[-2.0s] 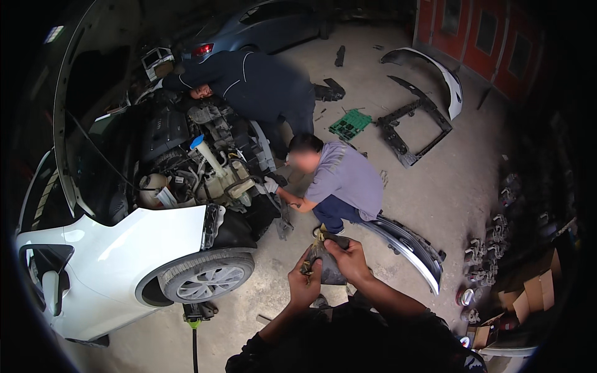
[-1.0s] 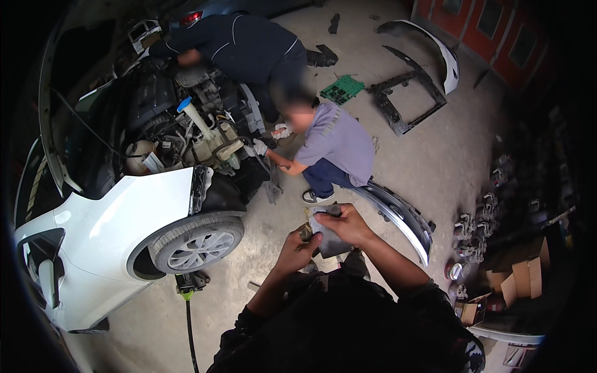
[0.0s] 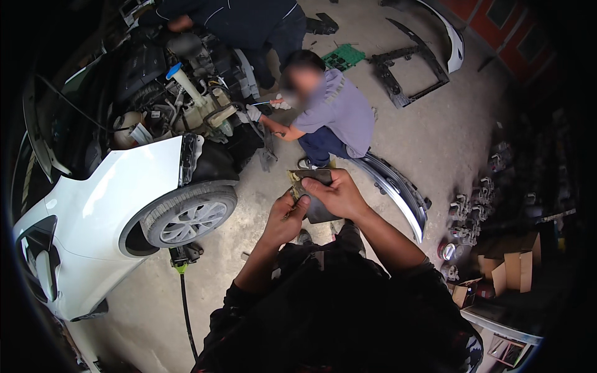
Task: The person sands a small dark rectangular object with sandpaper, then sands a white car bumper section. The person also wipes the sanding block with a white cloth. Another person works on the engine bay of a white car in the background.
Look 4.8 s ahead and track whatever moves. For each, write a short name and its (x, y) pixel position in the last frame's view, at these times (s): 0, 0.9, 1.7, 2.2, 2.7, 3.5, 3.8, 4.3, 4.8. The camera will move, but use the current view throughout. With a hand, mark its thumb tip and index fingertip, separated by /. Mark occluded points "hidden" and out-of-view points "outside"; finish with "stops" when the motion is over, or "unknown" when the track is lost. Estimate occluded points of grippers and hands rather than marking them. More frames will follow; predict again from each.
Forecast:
thin metal putty scraper blade: (306, 194) (372, 224) (366, 341) (376, 304) (338, 339) (307, 255) (285, 242) (287, 231) (309, 257)
dark metal putty scraper blade: (318, 193) (390, 235) (373, 342) (388, 313) (367, 342) (309, 284) (307, 267) (309, 254) (320, 271)
left hand: (307, 197)/(312, 193) (279, 277)/(273, 270) (270, 312)/(266, 314) (264, 323)/(262, 329) (336, 337)/(344, 325) (301, 280)/(305, 268) (291, 263)/(293, 252) (293, 254)/(297, 241) (309, 266)/(305, 263)
right hand: (306, 182)/(302, 182) (393, 222)/(393, 219) (372, 333)/(375, 334) (397, 308)/(391, 307) (368, 335)/(362, 329) (303, 274)/(301, 274) (302, 250)/(299, 250) (302, 239)/(301, 241) (310, 257)/(309, 258)

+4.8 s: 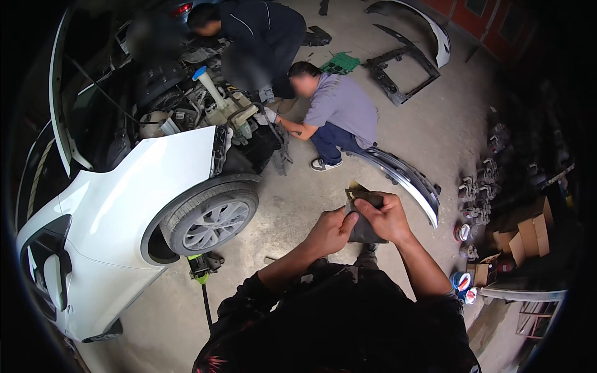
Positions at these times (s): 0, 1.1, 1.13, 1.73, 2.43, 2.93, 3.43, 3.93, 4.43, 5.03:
thin metal putty scraper blade: (354, 209) (350, 228) (350, 228) (345, 225) (345, 231) (352, 217) (348, 218) (347, 229) (353, 227) (379, 228)
dark metal putty scraper blade: (368, 214) (360, 211) (360, 209) (357, 206) (358, 203) (371, 200) (367, 201) (362, 202) (367, 201) (398, 202)
left hand: (356, 217)/(350, 218) (349, 213)/(348, 209) (349, 213)/(347, 210) (344, 206)/(344, 203) (349, 207)/(346, 210) (354, 199)/(355, 197) (351, 202)/(351, 201) (352, 203)/(349, 204) (354, 201)/(356, 198) (385, 198)/(389, 189)
right hand: (357, 202)/(356, 205) (356, 205)/(357, 209) (356, 203)/(356, 207) (352, 201)/(353, 204) (352, 197)/(350, 198) (367, 185)/(363, 187) (361, 188)/(358, 192) (356, 194)/(354, 196) (362, 195)/(361, 198) (396, 192)/(394, 197)

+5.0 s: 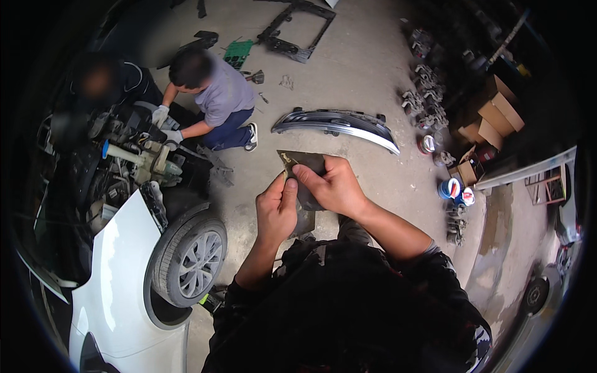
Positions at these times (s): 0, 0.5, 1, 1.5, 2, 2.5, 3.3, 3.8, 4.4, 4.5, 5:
thin metal putty scraper blade: (303, 211) (389, 170) (475, 191) (516, 210) (509, 275) (528, 263) (561, 224) (573, 182) hidden hidden hidden
dark metal putty scraper blade: (307, 176) (407, 141) (493, 187) (517, 227) (504, 286) (524, 272) (561, 228) (576, 192) hidden hidden hidden
left hand: (293, 179)/(294, 167) (390, 144)/(383, 153) (488, 184)/(483, 187) (523, 205)/(520, 213) (447, 201)/(439, 194) (526, 265)/(522, 266) (557, 233)/(556, 232) (572, 189)/(570, 187) unknown
right hand: (297, 169)/(301, 173) (404, 133)/(400, 135) (497, 183)/(491, 186) (523, 228)/(520, 225) (508, 288)/(506, 285) (528, 274)/(527, 271) (560, 233)/(563, 228) unknown

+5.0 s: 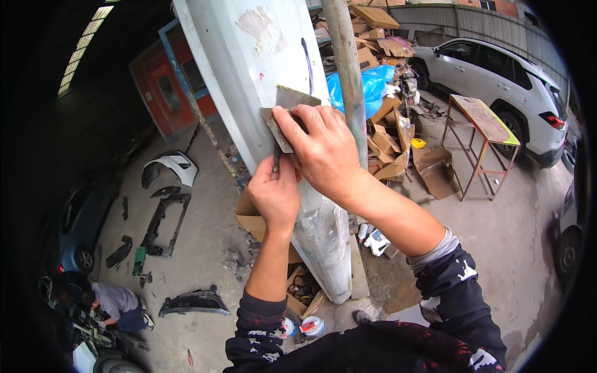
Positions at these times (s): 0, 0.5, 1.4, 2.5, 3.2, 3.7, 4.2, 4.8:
thin metal putty scraper blade: (292, 112) (296, 121) (291, 112) (280, 130) (283, 103) stops
dark metal putty scraper blade: (280, 129) (283, 156) (285, 137) (353, 118) (297, 117) (296, 106) (295, 97) (293, 97)
left hand: (286, 151)/(291, 154) (286, 153)/(288, 152) (287, 157)/(288, 154) (278, 144)/(273, 148) (283, 113)/(289, 136) (286, 112)/(289, 140) stops
right hand: (296, 134)/(284, 98) (298, 155)/(290, 122) (302, 139)/(289, 109) (344, 129)/(338, 111) (302, 132)/(303, 103) (298, 122)/(304, 99) (300, 118)/(303, 97) (299, 115)/(302, 102)

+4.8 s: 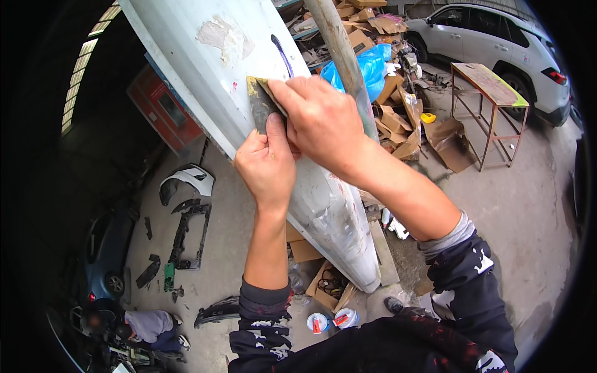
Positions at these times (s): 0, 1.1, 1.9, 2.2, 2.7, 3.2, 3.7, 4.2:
thin metal putty scraper blade: (262, 107) (261, 106) (265, 101) (262, 104) (266, 114) (272, 107) (279, 110) (282, 111)
dark metal putty scraper blade: (274, 100) (266, 101) (271, 110) (267, 106) (274, 135) stops
left hand: (273, 116)/(283, 145) (275, 116)/(287, 139) (274, 116)/(285, 139) (275, 115)/(286, 138) (265, 137)/(290, 153) (249, 116)/(244, 132) (265, 131)/(267, 155) (266, 129)/(269, 159)
right hand: (286, 117)/(285, 103) (285, 115)/(281, 101) (288, 118)/(286, 106) (283, 115)/(280, 103) (288, 144)/(281, 121) (295, 138)/(284, 117) (291, 146)/(283, 118) (289, 138)/(282, 111)

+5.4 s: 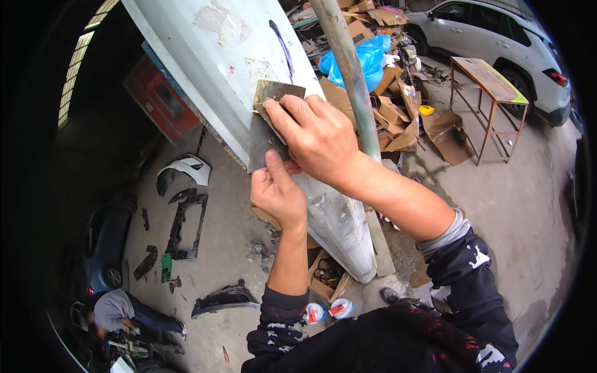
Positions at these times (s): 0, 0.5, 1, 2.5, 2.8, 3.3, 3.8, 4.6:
thin metal putty scraper blade: (271, 126) (273, 111) (268, 128) (274, 117) (273, 117) (272, 123) (279, 227) (276, 354)
dark metal putty scraper blade: (271, 120) (265, 129) (271, 103) (296, 136) (289, 137) (285, 101) (307, 214) (264, 346)
left hand: (270, 152)/(286, 170) (273, 150)/(288, 167) (274, 149)/(289, 165) (266, 147)/(282, 161) (266, 147)/(280, 162) (270, 145)/(287, 160) (267, 227)/(268, 216) (265, 354)/(261, 351)
right hand: (285, 143)/(273, 110) (284, 135)/(275, 104) (286, 121)/(278, 91) (300, 151)/(297, 124) (300, 143)/(296, 117) (294, 126)/(285, 103) (293, 207)/(295, 209) (253, 348)/(256, 348)

